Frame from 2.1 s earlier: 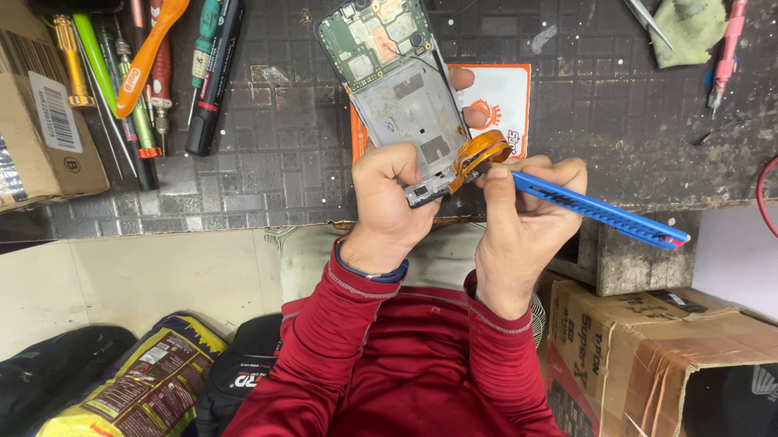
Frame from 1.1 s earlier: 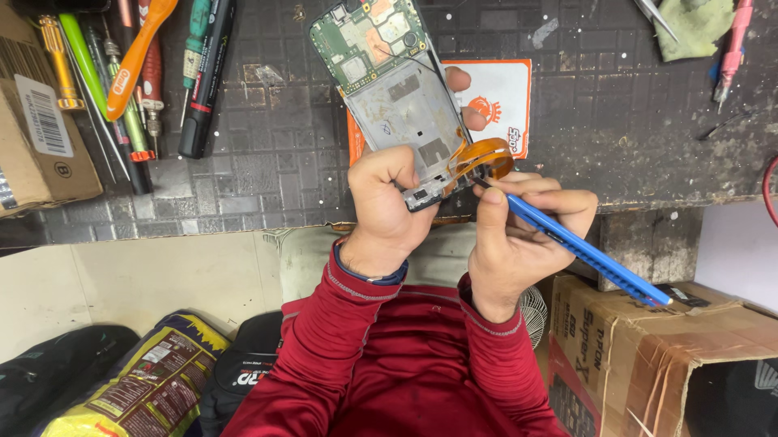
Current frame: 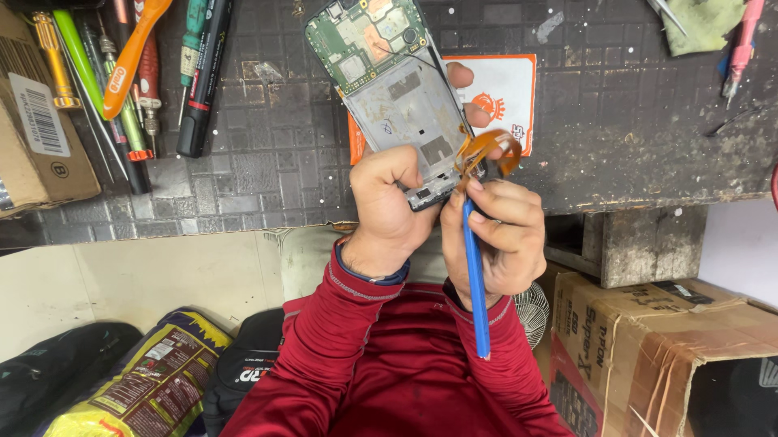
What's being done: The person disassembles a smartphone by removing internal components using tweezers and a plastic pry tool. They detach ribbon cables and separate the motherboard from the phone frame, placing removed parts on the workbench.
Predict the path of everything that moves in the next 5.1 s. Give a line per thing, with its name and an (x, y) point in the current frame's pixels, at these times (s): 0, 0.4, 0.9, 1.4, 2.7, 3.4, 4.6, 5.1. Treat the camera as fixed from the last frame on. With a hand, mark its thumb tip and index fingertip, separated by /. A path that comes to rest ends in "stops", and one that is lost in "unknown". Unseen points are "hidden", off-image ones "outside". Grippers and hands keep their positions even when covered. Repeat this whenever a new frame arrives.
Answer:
smartphone frame: (393, 97) (399, 97) (415, 100) (402, 101) (432, 93) (439, 97) (437, 103) (433, 103)
blue utility knife: (475, 274) (572, 262) (661, 276) (619, 272) (639, 219) (645, 162) (639, 177) (635, 168)
orange ribbon cable: (486, 148) (486, 147) (496, 148) (495, 149) (507, 148) (507, 154) (499, 156) (500, 156)
green motherboard: (366, 39) (375, 35) (394, 34) (374, 38) (418, 39) (421, 47) hidden hidden
left hand: (417, 169)/(412, 173) (403, 138)/(451, 85) (409, 142)/(459, 72) (413, 146)/(468, 86) (377, 83)/(474, 70) (383, 82)/(470, 70) (378, 80)/(463, 75) (376, 80)/(458, 76)
right hand: (453, 189)/(478, 219) (495, 198)/(543, 200) (551, 211)/(576, 206) (524, 199)/(551, 196) (514, 165)/(541, 162) (526, 157)/(543, 154) (516, 160)/(532, 157) (521, 163)/(537, 155)

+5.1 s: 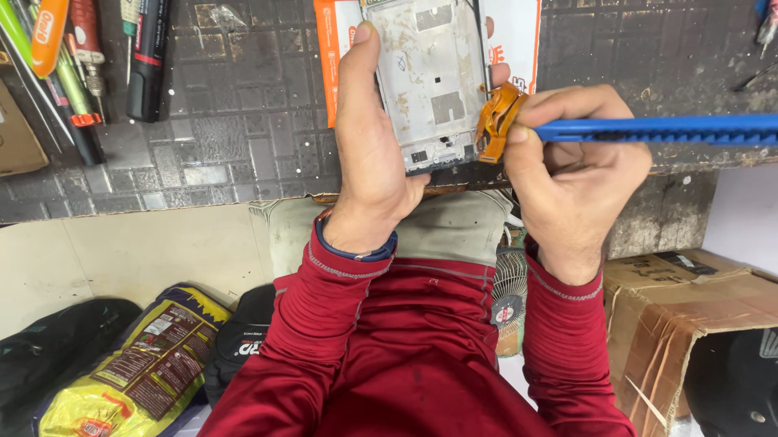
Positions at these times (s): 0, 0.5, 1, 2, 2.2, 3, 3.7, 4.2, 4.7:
smartphone frame: (425, 58) (431, 57) (434, 60) (434, 62) (433, 59) (433, 57) (448, 64) stops
blue utility knife: (650, 130) (651, 175) (653, 190) (645, 98) (651, 129) (586, 128) (568, 72) (583, 76) (590, 77)
orange ribbon cable: (500, 119) (507, 113) (510, 110) (500, 115) (506, 114) (521, 98) (529, 95) (540, 98) (548, 95)
green motherboard: hidden hidden hidden hidden hidden (395, 13) (412, 18) hidden hidden
left hand: (361, 33)/(454, 26) (364, 32)/(461, 26) (367, 34)/(466, 30) (362, 29)/(464, 31) (362, 31)/(462, 28) (452, 102)/(455, 56) (454, 105)/(452, 50) (452, 104)/(455, 56) (460, 107)/(468, 93)
right hand: (523, 127)/(542, 118) (521, 129)/(550, 131) (517, 140)/(554, 135) (516, 112)/(540, 99) (539, 125)/(564, 116) (497, 125)/(517, 129) (512, 121)/(516, 106) (518, 122)/(520, 115) (525, 122)/(522, 114)

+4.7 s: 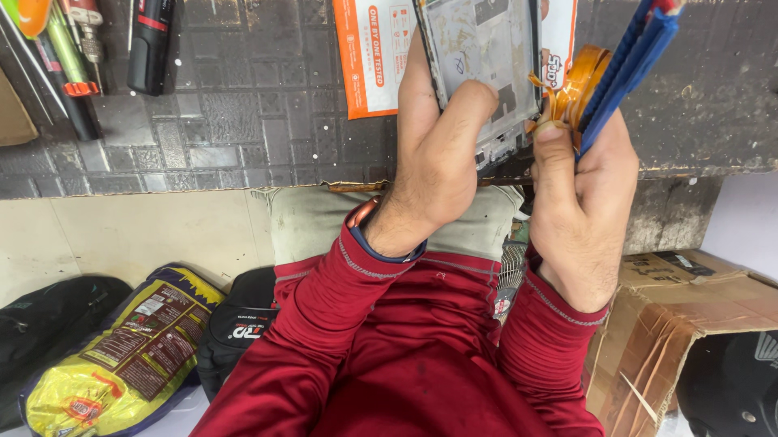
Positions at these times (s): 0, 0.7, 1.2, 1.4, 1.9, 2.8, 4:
smartphone frame: (478, 49) (478, 50) (479, 52) (472, 49) (471, 47) (446, 34) (451, 30)
blue utility knife: (624, 70) (637, 71) (643, 66) (642, 65) (675, 53) (740, 55) outside
orange ribbon cable: (576, 87) (584, 86) (585, 85) (579, 88) (592, 81) (615, 88) outside
left hand: (483, 95)/(492, 81) (485, 108)/(478, 112) (489, 99)/(486, 99) (483, 93)/(492, 78) (471, 96)/(479, 43) (449, 83)/outside (450, 74)/outside
right hand: (551, 115)/(546, 106) (557, 115)/(549, 122) (560, 116)/(547, 126) (558, 119)/(545, 123) (563, 116)/(543, 109) (596, 110)/(573, 107) (643, 7)/(631, 10)

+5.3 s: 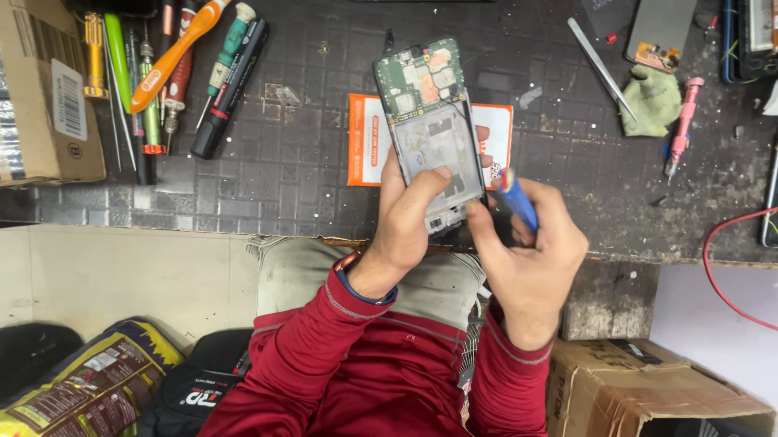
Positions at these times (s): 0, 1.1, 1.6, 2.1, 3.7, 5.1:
smartphone frame: (430, 134) (459, 129) (455, 129) (449, 132) (427, 134) (399, 144)
blue utility knife: (518, 202) (680, 178) hidden hidden hidden (469, 301)
green motherboard: (419, 80) (456, 89) (450, 86) (441, 85) (411, 77) (381, 97)
left hand: (440, 171)/(462, 120) (463, 180)/(464, 119) (463, 178)/(464, 119) (461, 178)/(464, 115) (438, 172)/(460, 116) (431, 203)/(430, 139)
right hand: (476, 201)/(506, 187) (579, 170)/(576, 171) (675, 39)/(687, 59) unknown

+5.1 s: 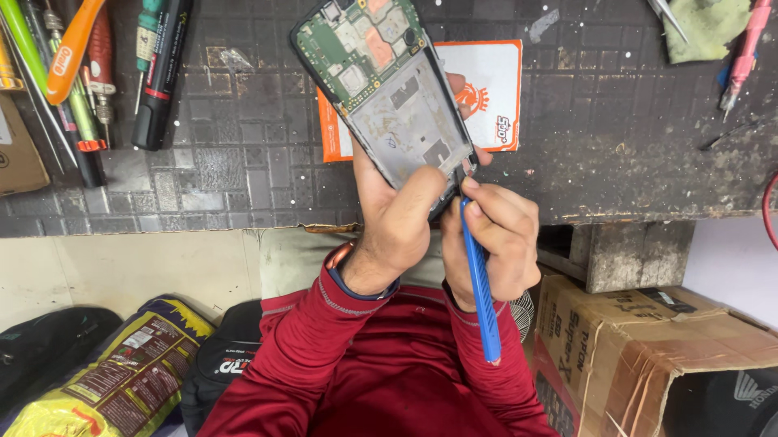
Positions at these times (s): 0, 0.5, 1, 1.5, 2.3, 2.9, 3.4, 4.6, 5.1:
smartphone frame: (387, 103) (371, 102) (369, 101) (367, 103) (367, 98) (365, 101) (419, 97) (427, 129) (427, 119)
blue utility knife: (479, 277) (471, 264) (471, 270) (469, 266) (468, 263) (477, 271) (587, 231) outside outside
green motherboard: (359, 46) (331, 53) (333, 55) (329, 58) (332, 52) (326, 48) (398, 34) (380, 71) (402, 66)
left hand: (430, 169)/(423, 92) (443, 163)/(425, 98) (442, 165)/(429, 101) (436, 165)/(429, 104) (435, 162)/(425, 101) (436, 164)/(431, 93) (450, 149)/(469, 81) (321, 83)/(464, 65) (322, 98)/(469, 55)
right hand: (456, 188)/(474, 210) (451, 190)/(469, 212) (448, 192)/(469, 215) (451, 191)/(467, 213) (447, 185)/(463, 209) (450, 203)/(477, 217) (547, 173)/(577, 171) outside outside

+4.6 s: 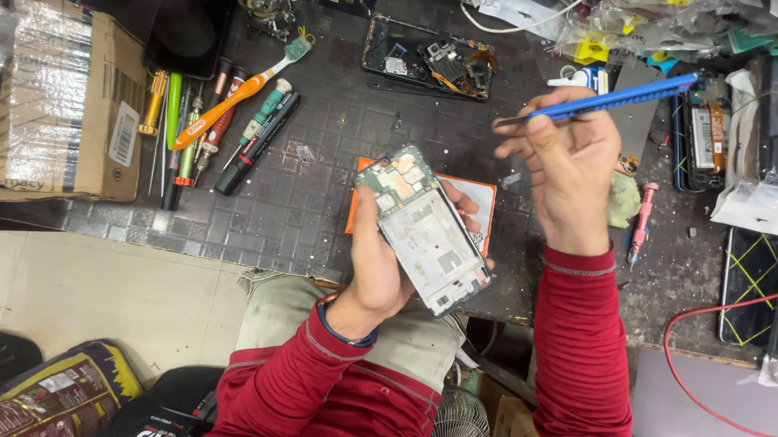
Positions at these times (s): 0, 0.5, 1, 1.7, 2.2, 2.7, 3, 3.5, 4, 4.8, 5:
blue utility knife: (604, 102) (582, 158) (568, 169) (553, 146) (541, 146) (550, 154) (561, 157) (666, 135) (627, 89) (624, 90) (652, 85)
green motherboard: (396, 181) (412, 181) (414, 184) (417, 186) (419, 184) (431, 188) (445, 196) (546, 100) (505, 66) (436, 60) (436, 60)
left hand: (352, 179)/(456, 191) (350, 189)/(459, 186) (357, 197)/(459, 185) (353, 195)/(463, 195) (353, 191)/(467, 196) (371, 197)/(470, 193) (368, 194)/(471, 201) (360, 184)/(469, 189) (363, 186)/(469, 188) (359, 195)/(473, 200) (356, 192)/(468, 195)
right hand: (534, 116)/(543, 103) (496, 152)/(526, 152) (481, 159)/(512, 161) (480, 157)/(500, 151) (484, 164)/(493, 156) (468, 181)/(480, 167) (478, 181)/(491, 173) (591, 107)/(590, 111) (540, 63)/(549, 57) (549, 49)/(569, 47) (574, 47)/(600, 47)

